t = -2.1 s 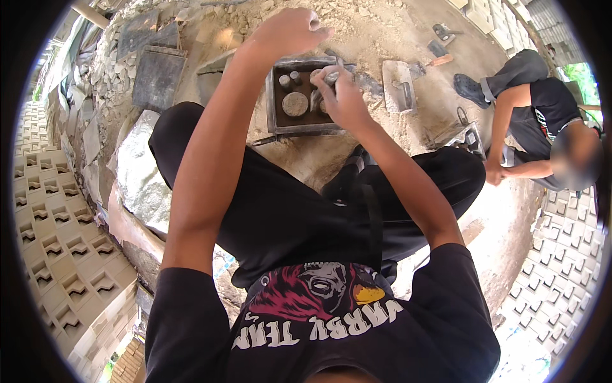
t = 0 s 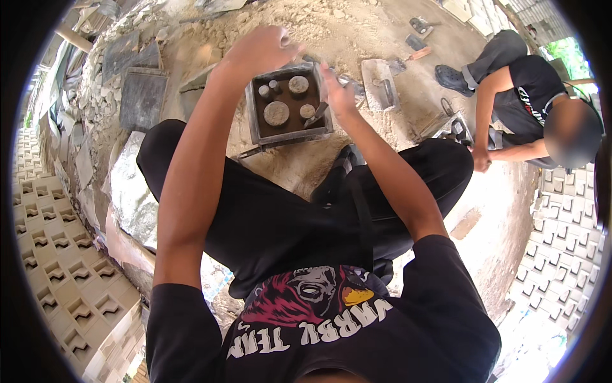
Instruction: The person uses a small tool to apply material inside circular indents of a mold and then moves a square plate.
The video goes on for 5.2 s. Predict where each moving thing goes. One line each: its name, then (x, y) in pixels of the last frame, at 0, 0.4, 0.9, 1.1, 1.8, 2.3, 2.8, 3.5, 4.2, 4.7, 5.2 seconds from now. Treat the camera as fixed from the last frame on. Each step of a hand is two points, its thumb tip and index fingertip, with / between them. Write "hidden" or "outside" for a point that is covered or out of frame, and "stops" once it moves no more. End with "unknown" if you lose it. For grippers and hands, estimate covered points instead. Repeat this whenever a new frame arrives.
small metal hammer: (323, 107) (322, 104) (315, 102) (319, 95) (304, 89) (293, 84) (285, 74) (290, 70) (280, 77) (265, 71) (263, 69)
left hand: (304, 46)/(282, 38) (311, 44)/(289, 35) (297, 46)/(278, 43) (301, 45)/(279, 41) (277, 49)/(268, 49) (267, 88)/(265, 82) (278, 87)/(271, 86) (276, 86)/(244, 72) (278, 86)/(242, 79) (258, 78)/(246, 90) (253, 98)/(258, 97)
right hand: (313, 71)/(316, 92) (314, 94)/(317, 101) (313, 86)/(318, 98) (322, 65)/(321, 80) (294, 80)/(300, 87) (291, 67)/(300, 79) (284, 49)/(289, 63) (289, 50)/(292, 61) (278, 58)/(288, 71) (255, 51)/(266, 64) (248, 40)/(264, 52)

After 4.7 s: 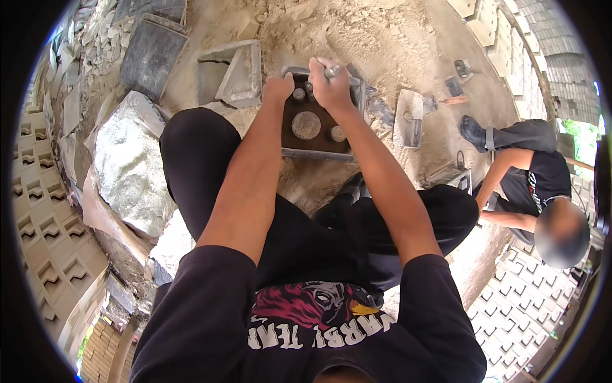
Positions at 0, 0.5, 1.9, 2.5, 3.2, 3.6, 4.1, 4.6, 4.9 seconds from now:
small metal hammer: (318, 84) (317, 80) (321, 76) (317, 97) (312, 110) (300, 103) (295, 94) (299, 83) (302, 84)
left hand: (294, 73)/(274, 80) (283, 95)/(287, 93) (290, 23)/(275, 19) (289, 16)/(273, 12) outside/(272, 2) outside/(258, 3) outside/(254, 2) (255, 6)/(251, 5) (262, 10)/(258, 9)
right hand: (317, 57)/(322, 75) (311, 39)/(324, 61) (310, 36)/(310, 57) (317, 57)/(315, 78) (311, 70)/(308, 87) (291, 79)/(290, 93) (292, 65)/(297, 82) (290, 57)/(296, 74) (301, 51)/(301, 69)

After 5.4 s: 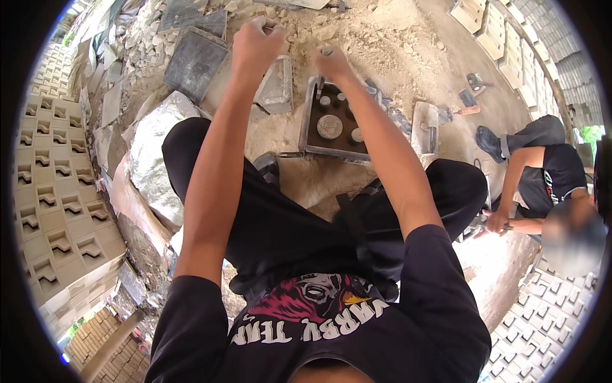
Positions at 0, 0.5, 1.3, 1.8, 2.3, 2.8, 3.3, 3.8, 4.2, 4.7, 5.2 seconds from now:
small metal hammer: (322, 77) (325, 88) (352, 77) (387, 101) (369, 103) (356, 82) (343, 82) (323, 87) (311, 92) (306, 94) (317, 93)
left hand: (286, 25)/(281, 26) (301, 23)/(297, 22) (307, 51)/(307, 53) (320, 102)/(314, 102) (321, 105)/(311, 96) (327, 108)/(314, 104) (328, 105)/(317, 103) (295, 130)/(303, 141) (293, 135)/(300, 146) stops
right hand: (316, 48)/(321, 62) (312, 62)/(317, 75) (366, 40)/(375, 54) (393, 79)/(405, 95) (366, 98)/(375, 112) (374, 80)/(382, 101) (365, 74)/(375, 95) (327, 70)/(344, 89) (320, 75)/(345, 93) (313, 82)/(334, 97) (324, 92)/(343, 107)

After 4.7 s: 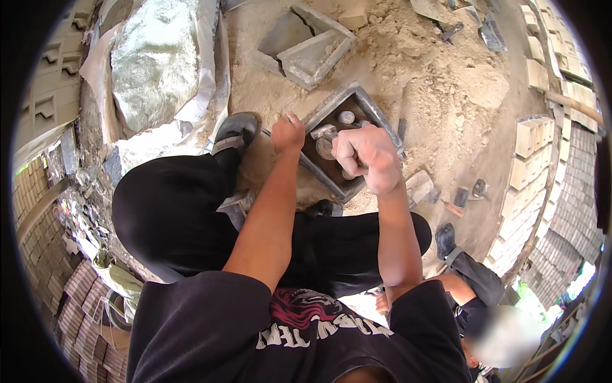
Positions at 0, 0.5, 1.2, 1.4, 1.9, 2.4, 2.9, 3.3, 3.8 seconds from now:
small metal hammer: (337, 140) (350, 141) (366, 115) (382, 110) (398, 115) (392, 118) (381, 121) (398, 121) (406, 129)
right hand: (357, 143)/(361, 164) (357, 156)/(361, 176) (390, 102)/(383, 124) (411, 95)/(395, 108) (435, 100)/(413, 112) (423, 107)/(401, 124) (399, 104)/(380, 123) (426, 104)/(410, 130) (443, 117)/(428, 145)

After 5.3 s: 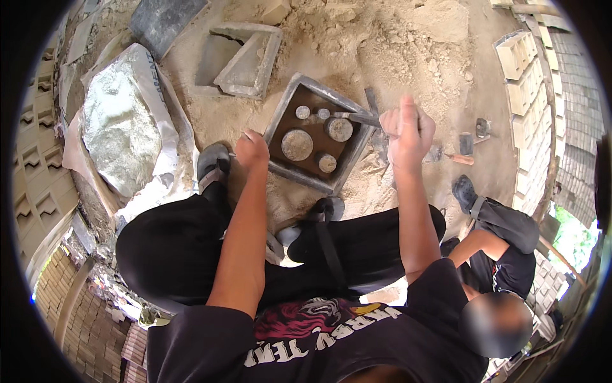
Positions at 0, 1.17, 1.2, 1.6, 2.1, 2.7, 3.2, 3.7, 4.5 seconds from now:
small metal hammer: (368, 119) (314, 135) (311, 135) (299, 148) (320, 136) (321, 133) (308, 132) (296, 130) (276, 162)
right hand: (407, 102)/(401, 135) (348, 131)/(347, 153) (340, 132)/(342, 152) (330, 167)/(329, 185) (384, 110)/(368, 147) (371, 116)/(362, 148) (330, 124)/(338, 147) (304, 118)/(324, 141) (268, 212)/(292, 209)

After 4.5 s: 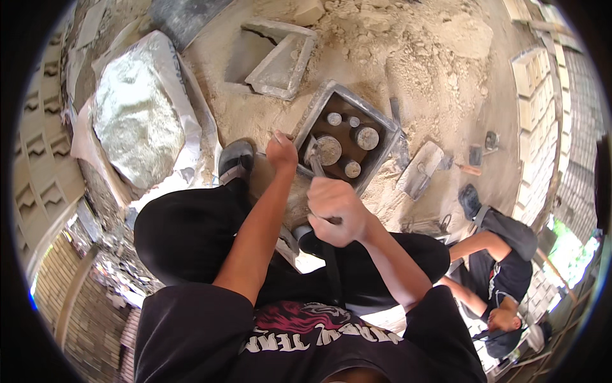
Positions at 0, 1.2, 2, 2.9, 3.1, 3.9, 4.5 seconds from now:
small metal hammer: (318, 170) (344, 185) (358, 203) (354, 204) (353, 205) (319, 183) (337, 186)
left hand: (278, 131)/(289, 139) (285, 100)/(286, 115) (285, 99)/(286, 111) (288, 93)/(288, 107) (288, 93)/(288, 107) (292, 94)/(292, 108) (292, 89)/(291, 104)
right hand: (309, 217)/(331, 215) (355, 204)/(353, 212) (382, 219)/(369, 232) (369, 227)/(355, 234) (374, 226)/(359, 233) (318, 194)/(325, 201) (329, 163)/(318, 172)

